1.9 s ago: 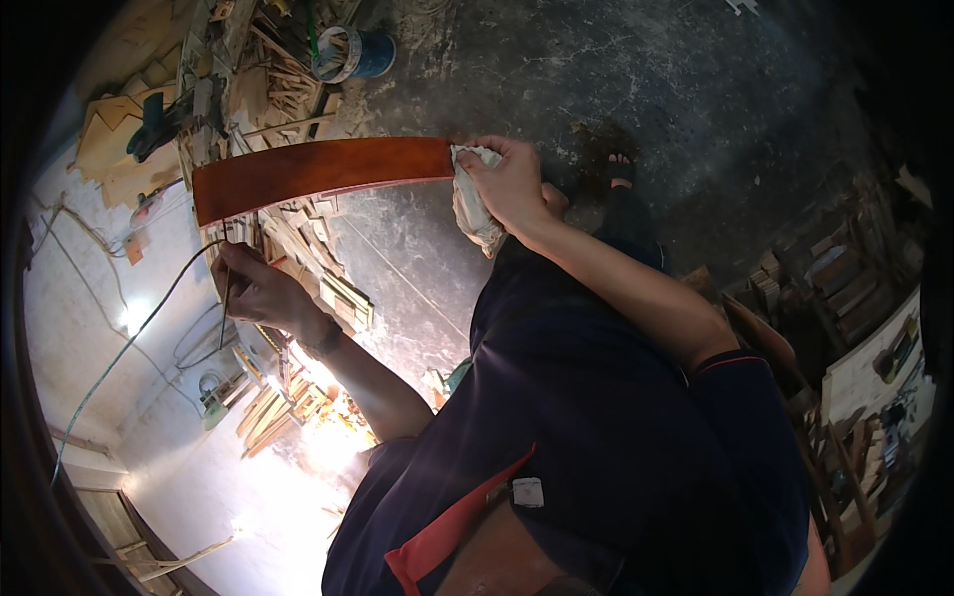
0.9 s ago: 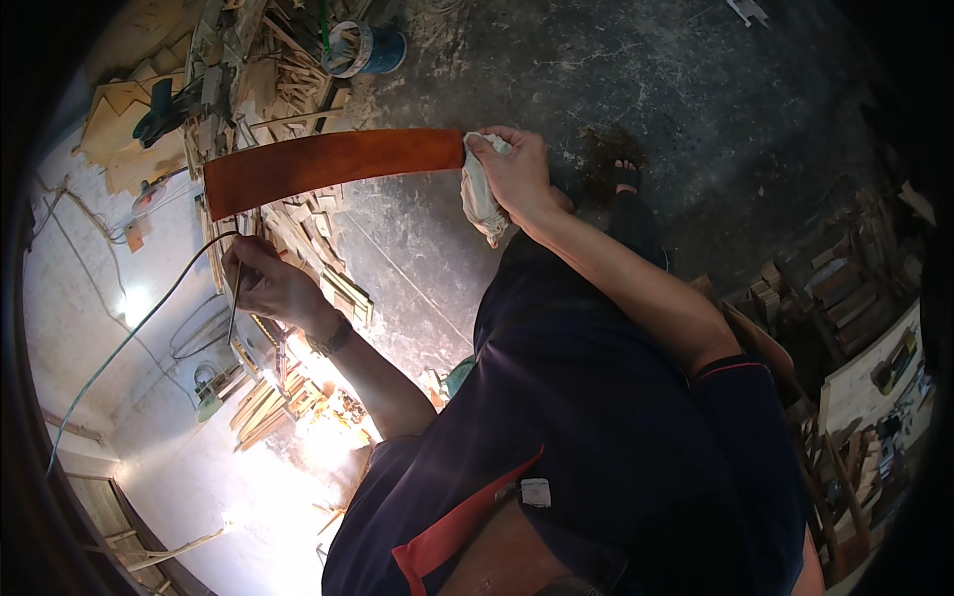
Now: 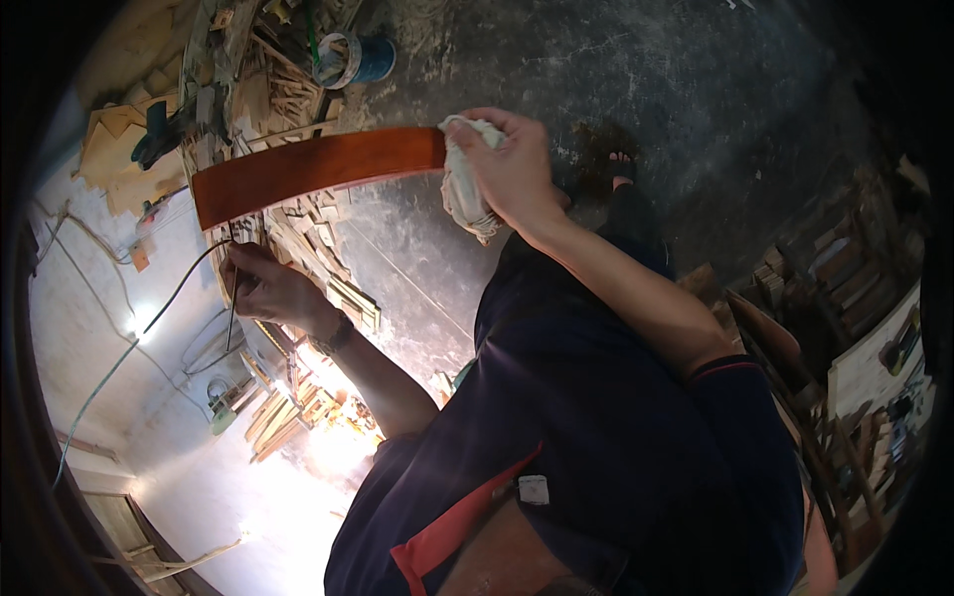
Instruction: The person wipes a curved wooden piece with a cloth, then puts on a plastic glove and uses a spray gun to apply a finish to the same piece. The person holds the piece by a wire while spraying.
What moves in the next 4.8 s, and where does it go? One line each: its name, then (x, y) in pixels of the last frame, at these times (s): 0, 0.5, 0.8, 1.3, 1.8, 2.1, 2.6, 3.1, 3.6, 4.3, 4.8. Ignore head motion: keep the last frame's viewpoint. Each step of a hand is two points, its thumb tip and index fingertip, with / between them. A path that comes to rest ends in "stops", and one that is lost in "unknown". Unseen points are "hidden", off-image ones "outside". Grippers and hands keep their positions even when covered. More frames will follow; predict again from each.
curved reddish-brown wooden piece: (316, 164) (344, 159) (340, 153) (329, 146) (353, 149) (347, 147) (335, 149) (353, 166) (310, 202) (339, 199) (387, 200)
crumpled white cloth: (465, 182) (487, 200) (475, 195) (457, 190) (495, 203) (460, 217) (460, 206) (574, 179) (657, 205) outside outside
left hand: (227, 248)/(254, 248) (223, 242)/(242, 244) (223, 241)/(241, 241) (220, 237)/(238, 239) (212, 240)/(242, 246) (212, 241)/(242, 247) (214, 246)/(238, 248) (210, 250)/(238, 257) (228, 250)/(242, 251) (305, 254)/(288, 262) (578, 286)/(587, 282)
right hand: (456, 126)/(454, 130) (481, 142)/(478, 146) (464, 139)/(463, 144) (446, 129)/(445, 129) (486, 148)/(486, 151) (448, 156)/(448, 157) (440, 149)/(440, 148) (583, 116)/(575, 118) (669, 151)/(662, 148) outside outside

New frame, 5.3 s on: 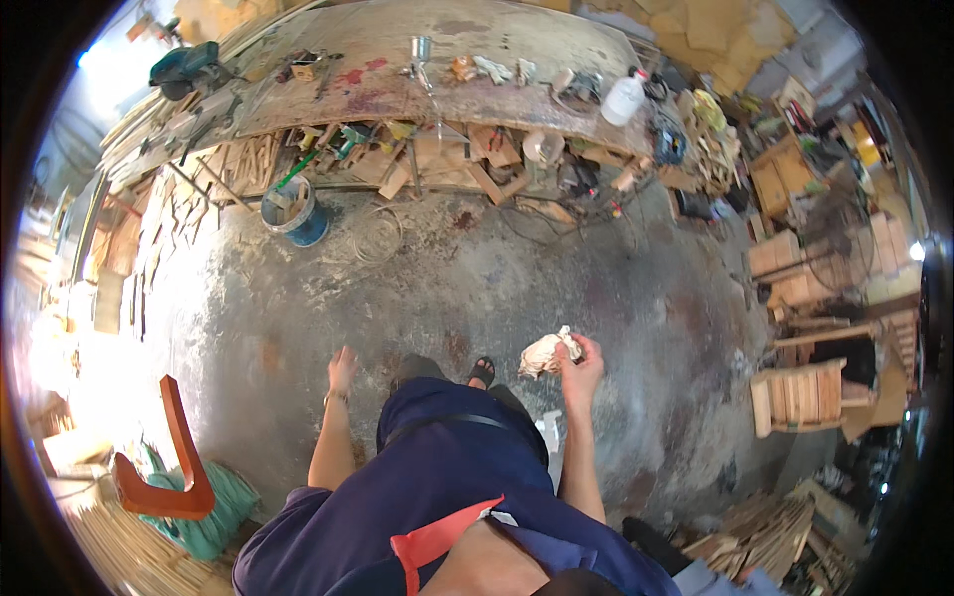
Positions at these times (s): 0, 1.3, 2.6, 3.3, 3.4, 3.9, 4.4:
crumpled white cloth: (547, 353) (525, 97) stops
orange-stained clear plastic glove: (464, 69) (464, 69) (452, 73) (418, 84) (423, 87) (410, 104) (430, 108)
left hand: (343, 349)/(348, 350) (410, 128)/(407, 125) (427, 117)/(415, 120) (418, 114)/(413, 116) (414, 118)/(411, 122) (405, 137)/(396, 134) (403, 146)/(406, 139)
right hand: (559, 345)/(569, 339) (552, 100)/(554, 92) (453, 78)/(448, 76) (415, 98)/(417, 109) (418, 100)/(415, 104) (424, 120)/(420, 123) (418, 115)/(409, 129)

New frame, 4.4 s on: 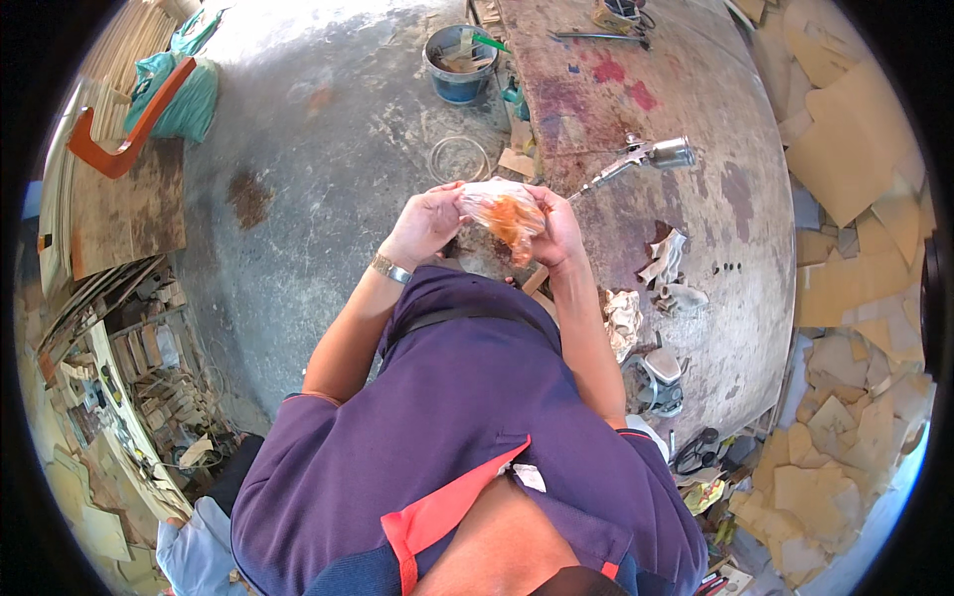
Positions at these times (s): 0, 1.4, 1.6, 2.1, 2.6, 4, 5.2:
orange-stained clear plastic glove: (502, 213) (482, 172) (460, 169) (463, 177) (444, 176) (450, 216) (452, 214)
left hand: (456, 187)/(476, 185) (478, 199)/(474, 166) (464, 174)/(463, 149) (420, 158)/(460, 143) (416, 160)/(441, 137) (393, 164)/(474, 136) (374, 163)/(476, 128)
right hand: (529, 187)/(500, 182) (470, 216)/(472, 208) (456, 227)/(458, 215) (454, 232)/(459, 223) (440, 251)/(441, 242) (507, 219)/(508, 211) (558, 199)/(560, 196)

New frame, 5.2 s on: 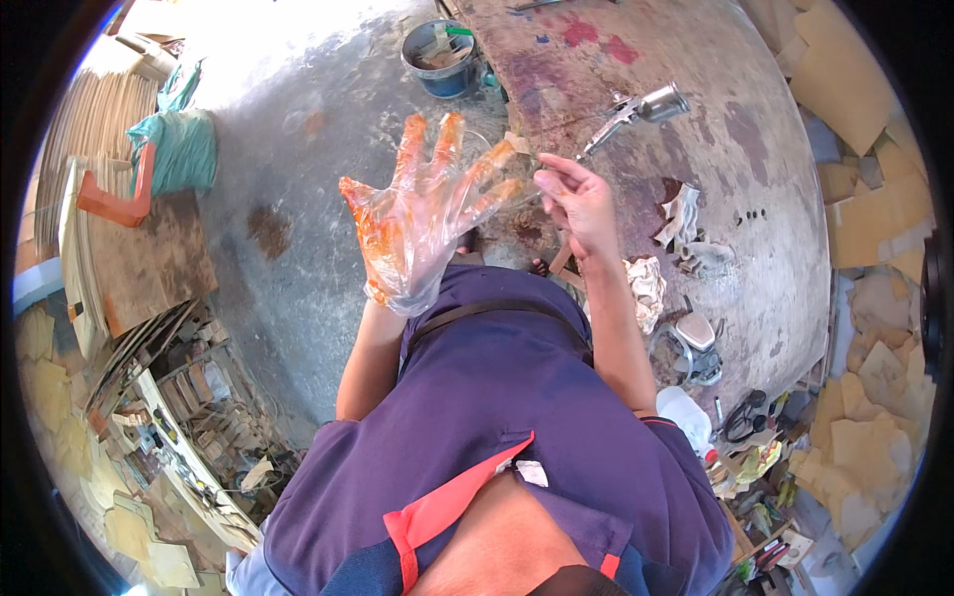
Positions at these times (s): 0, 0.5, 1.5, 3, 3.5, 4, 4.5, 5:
orange-stained clear plastic glove: (417, 221) (406, 198) (304, 262) (291, 400) (204, 430) (109, 352) (63, 241) (90, 176)
metal spray gun with cup: (634, 109) (634, 109) (641, 114) (278, 171) (184, 239) (164, 238) (137, 252) (133, 283)
left hand: (333, 191)/(426, 130) (344, 173)/(385, 137) (273, 244)/(283, 214) (264, 396)/(261, 384) (188, 419)/(180, 411) (97, 328)/(94, 322) (67, 217)/(60, 212) (90, 172)/(105, 160)
right hand: (538, 177)/(541, 174) (437, 266)/(431, 256) (613, 110)/(613, 118) (304, 208)/(310, 197) (206, 257)/(213, 243) (189, 257)/(193, 245) (158, 272)/(162, 261) (151, 292)/(156, 281)

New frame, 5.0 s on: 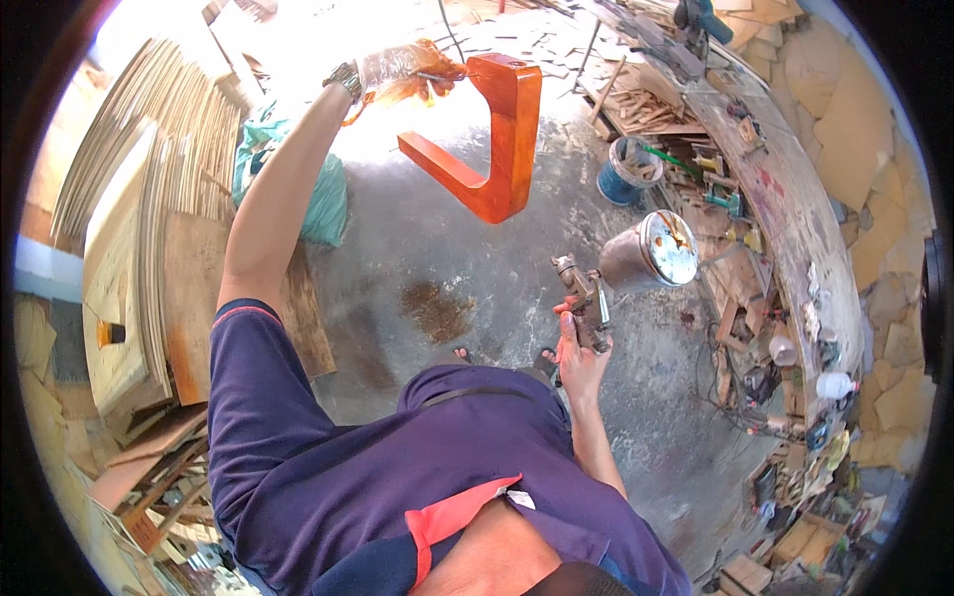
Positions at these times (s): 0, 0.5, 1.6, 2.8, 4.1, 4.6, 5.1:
curved reddish-brown wooden piece: (510, 149) (520, 151) (511, 141) (514, 139) (523, 136) stops
orange-stained clear plastic glove: (405, 72) (426, 72) (405, 75) (414, 76) (428, 73) (436, 71) (440, 70)
metal spray gun with cup: (604, 280) (620, 280) (651, 238) (647, 167) (696, 113) (697, 60) (685, 92)
left hand: (448, 62)/(461, 75) (464, 67)/(465, 80) (429, 58)/(442, 68) (441, 55)/(449, 74) (460, 54)/(461, 73) (470, 54)/(468, 72) (474, 53)/(474, 68)
right hand: (566, 314)/(566, 300) (588, 319)/(588, 303) (621, 278)/(618, 272) (626, 219)/(629, 225) (677, 158)/(686, 180) (672, 64)/(683, 75) (665, 131)/(687, 160)

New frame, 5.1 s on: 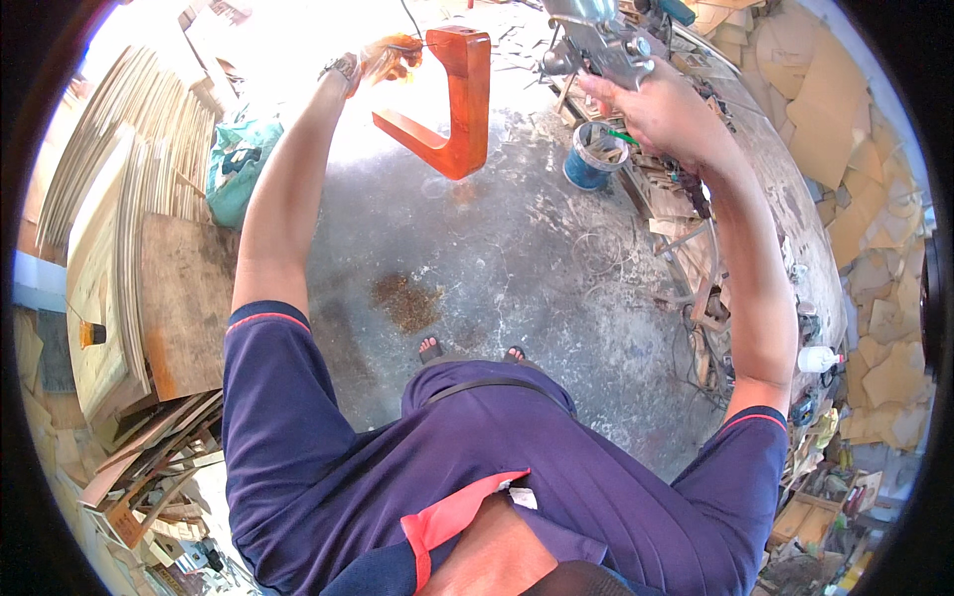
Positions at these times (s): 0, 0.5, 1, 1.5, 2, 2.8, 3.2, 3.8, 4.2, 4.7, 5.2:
orange-stained clear plastic glove: (388, 58) (391, 57) (392, 56) (388, 56) (380, 56) (371, 58) (366, 57) (366, 58) (378, 57) (370, 54) (366, 54)
metal spray gun with cup: (596, 40) (599, 13) (591, 60) (612, 69) (587, 157) (595, 102) (567, 149) (554, 203) (603, 131) (609, 145) (572, 197)
left hand: (418, 40)/(421, 54) (421, 38)/(421, 58) (427, 39)/(427, 58) (421, 39)/(418, 57) (408, 41)/(413, 53) (400, 39)/(405, 56) (380, 39)/(395, 49) (381, 40)/(401, 49) (375, 43)/(416, 47) (385, 45)/(409, 47) (370, 45)/(396, 46)
right hand: (577, 77)/(609, 107) (569, 26)/(602, 61) (573, 97)/(593, 112) (575, 102)/(589, 112) (563, 206)/(570, 197) (560, 131)/(566, 130) (548, 191)/(555, 185) (539, 241)/(543, 238) (576, 154)/(581, 166) (584, 175)/(586, 167) (559, 231)/(561, 229)

